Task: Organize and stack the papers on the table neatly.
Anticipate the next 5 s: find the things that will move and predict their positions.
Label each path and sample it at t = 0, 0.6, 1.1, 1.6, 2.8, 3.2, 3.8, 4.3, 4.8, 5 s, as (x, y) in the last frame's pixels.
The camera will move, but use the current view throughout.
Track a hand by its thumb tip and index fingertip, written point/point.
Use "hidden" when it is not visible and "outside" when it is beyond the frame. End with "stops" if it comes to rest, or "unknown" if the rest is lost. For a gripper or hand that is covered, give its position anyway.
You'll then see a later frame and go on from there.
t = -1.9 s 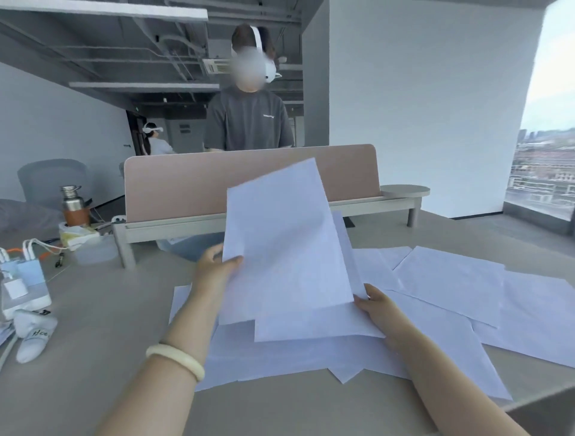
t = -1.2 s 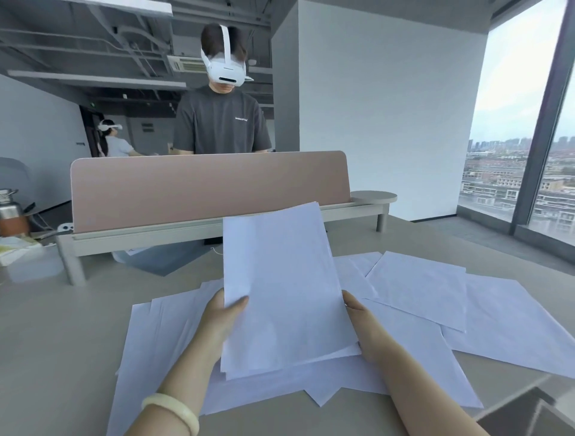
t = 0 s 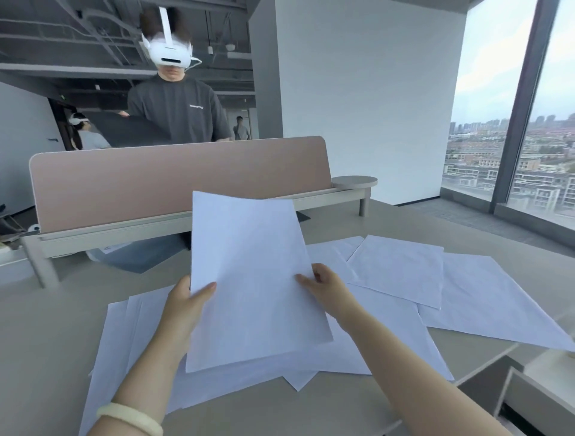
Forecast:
stack of white papers: (253, 279) (248, 319) (250, 320) (252, 320) (255, 321) (250, 312) (235, 304) (244, 315) (259, 219) (252, 246)
white paper sheet: (325, 263) (325, 263) (315, 274) (312, 273) (297, 257) (278, 217) (228, 333) (230, 313) hidden hidden
left hand: (214, 282)/(212, 270) (210, 321)/(212, 312) (211, 320)/(213, 312) (211, 320)/(213, 313) (212, 321)/(215, 313) (214, 315)/(212, 306) (207, 303)/(212, 303) (219, 318)/(218, 298) (221, 258)/(213, 235) (221, 269)/(217, 257)
right hand: (299, 275)/(300, 277) (325, 281)/(335, 282) (315, 284)/(323, 285) (314, 282)/(322, 283) (305, 270)/(305, 270) (302, 239)/(289, 226) (313, 312)/(303, 317) (316, 313)/(294, 320) (302, 239)/(305, 223) (293, 281)/(299, 262)

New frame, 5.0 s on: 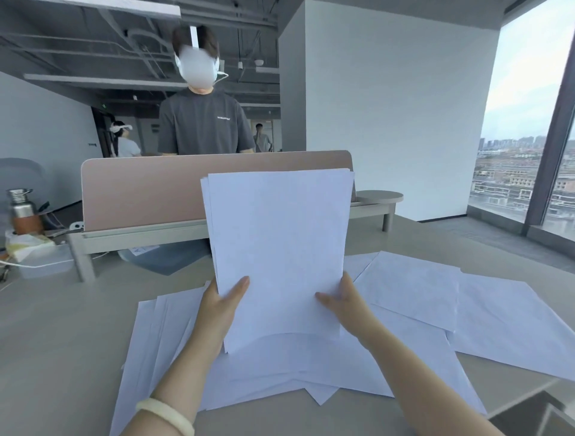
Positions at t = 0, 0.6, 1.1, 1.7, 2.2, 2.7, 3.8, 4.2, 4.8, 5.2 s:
stack of white papers: (279, 256) (278, 255) (273, 252) (286, 274) (360, 312) (361, 317) (298, 301) (303, 303) (295, 239) (284, 257)
white paper sheet: (505, 319) (505, 319) (505, 319) (505, 319) (505, 319) (509, 320) (307, 290) (308, 297) hidden hidden
left hand: (249, 277)/(246, 264) (248, 278)/(246, 267) (249, 285)/(244, 271) (254, 279)/(254, 270) (329, 306)/(328, 297) (328, 309)/(329, 302) (252, 286)/(252, 282) (272, 303)/(270, 291) (253, 258)/(250, 236) (252, 272)/(248, 259)
right hand: (317, 294)/(324, 275) (319, 282)/(325, 268) (323, 289)/(325, 290) (341, 289)/(340, 289) (520, 327)/(564, 321) (546, 342)/outside (361, 301)/(350, 292) (348, 317)/(342, 296) (340, 261)/(343, 251) (325, 276)/(328, 268)

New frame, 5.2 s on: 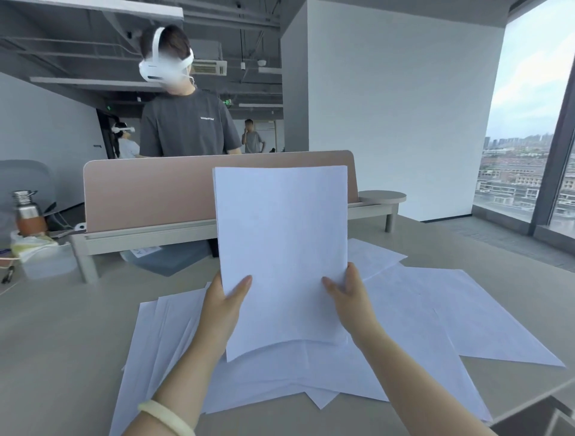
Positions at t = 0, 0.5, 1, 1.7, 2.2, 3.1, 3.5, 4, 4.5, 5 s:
stack of white papers: (284, 258) (248, 295) (252, 328) (253, 332) (254, 329) (268, 241) (264, 263) (259, 269) (223, 307) (237, 308)
white paper sheet: (368, 258) (368, 258) (343, 262) (269, 271) (238, 330) hidden hidden hidden hidden hidden
small batch of white papers: hidden hidden hidden hidden hidden (253, 369) (253, 369) (253, 369) (253, 369) (281, 346)
left hand: (252, 273)/(248, 260) (222, 308)/(221, 293) (223, 331)/(222, 317) (220, 327)/(220, 319) (202, 304)/(218, 317) (227, 265)/(224, 245) (232, 284)/(227, 267) (222, 287)/(221, 275) (186, 323)/(184, 312) (200, 320)/(199, 310)
right hand: (326, 276)/(329, 268) (325, 266)/(332, 261) (341, 283)/(346, 286) (321, 303)/(307, 304) (328, 341)/(311, 349) (318, 255)/(319, 239) (306, 283)/(311, 272) (306, 301)/(306, 301) (318, 284)/(315, 290) (304, 317)/(300, 313)

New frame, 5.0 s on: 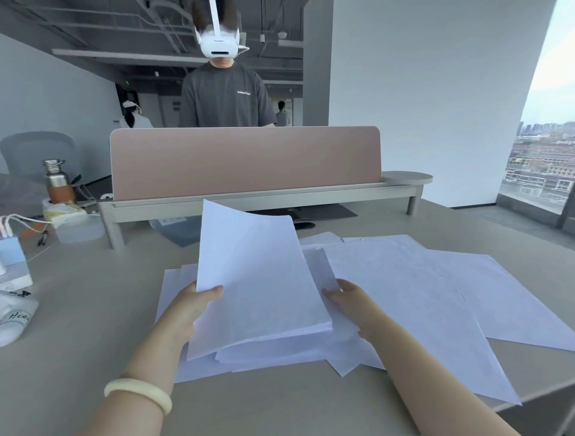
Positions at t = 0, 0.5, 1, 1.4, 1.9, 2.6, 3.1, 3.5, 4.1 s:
stack of white papers: (258, 279) (266, 283) (262, 288) (285, 280) (297, 223) (297, 238) (298, 238) (296, 238) (297, 246)
small batch of white papers: (310, 310) (345, 238) (305, 244) (296, 273) hidden hidden hidden hidden hidden
left hand: (223, 287)/(221, 278) (232, 287)/(231, 280) (248, 281)/(246, 275) (247, 272)/(255, 276) (255, 249)/(255, 237) (257, 239)/(252, 226) (253, 244)/(254, 232) (254, 247)/(252, 233) (257, 250)/(256, 239)
right hand: (324, 290)/(320, 287) (381, 245)/(370, 227) (355, 261)/(348, 250) (340, 284)/(343, 273) (341, 249)/(354, 231) (339, 207)/(366, 174) (351, 166)/(379, 132) (346, 248)/(355, 263) (350, 266)/(353, 274)

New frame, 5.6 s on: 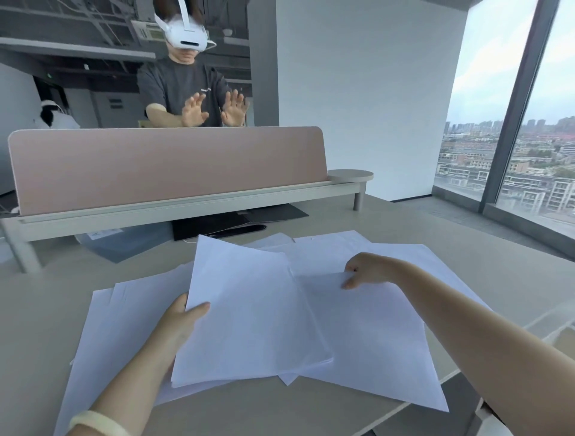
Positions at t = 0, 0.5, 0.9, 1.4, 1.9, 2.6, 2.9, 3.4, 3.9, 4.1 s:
stack of white papers: (249, 313) (248, 311) (248, 316) (252, 317) (256, 282) (251, 235) (247, 242) (246, 273) (249, 304) (250, 305)
white paper sheet: (368, 333) (363, 291) (313, 212) (261, 317) hidden hidden hidden hidden hidden hidden
white paper sheet: hidden hidden (351, 279) (351, 279) (351, 279) (351, 279) (351, 279) (351, 279) (341, 281) (331, 284)
left hand: (208, 302)/(209, 294) (210, 303)/(212, 295) (216, 300)/(214, 293) (226, 302)/(220, 296) (216, 276)/(212, 257) (210, 245)/(204, 225) (218, 258)/(212, 244) (215, 272)/(214, 262) (222, 299)/(223, 288) (222, 300)/(223, 291)
right hand: (343, 287)/(352, 282) (361, 231)/(366, 236) (361, 197)/(364, 203) (303, 289)/(297, 288) (300, 270)/(310, 262) (305, 243)/(308, 241) (297, 263)/(304, 253) (315, 272)/(326, 260) (367, 266)/(392, 259) (361, 275)/(371, 275)

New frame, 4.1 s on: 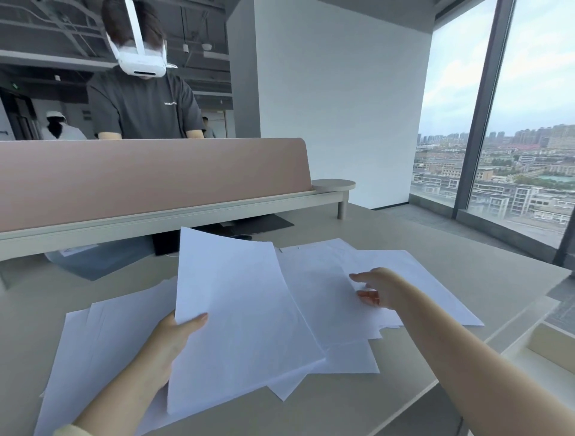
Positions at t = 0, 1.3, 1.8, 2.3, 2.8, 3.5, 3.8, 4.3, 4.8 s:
stack of white papers: (239, 319) (234, 323) (240, 260) (235, 254) (231, 251) (249, 307) (254, 316) (256, 318) (258, 314)
white paper sheet: (325, 292) (218, 304) hidden hidden hidden hidden hidden hidden hidden
small batch of white papers: (135, 346) (135, 346) (135, 346) (135, 346) (135, 346) (135, 346) (135, 346) (108, 384) (107, 358)
left hand: (210, 315)/(211, 305) (192, 293)/(203, 297) (207, 275)/(200, 255) (204, 266)/(193, 253) (191, 246)/(185, 230) (174, 303)/(171, 294) (144, 341)/(113, 322) (119, 324)/(86, 320) (115, 324)/(117, 312)
right hand: (350, 282)/(360, 282) (270, 353)/(242, 350) (280, 262)/(296, 236) (279, 261)/(292, 242) (277, 270)/(290, 242) (289, 292)/(284, 292) (292, 301)/(287, 302) (292, 302)/(288, 302) (296, 298)/(291, 298)

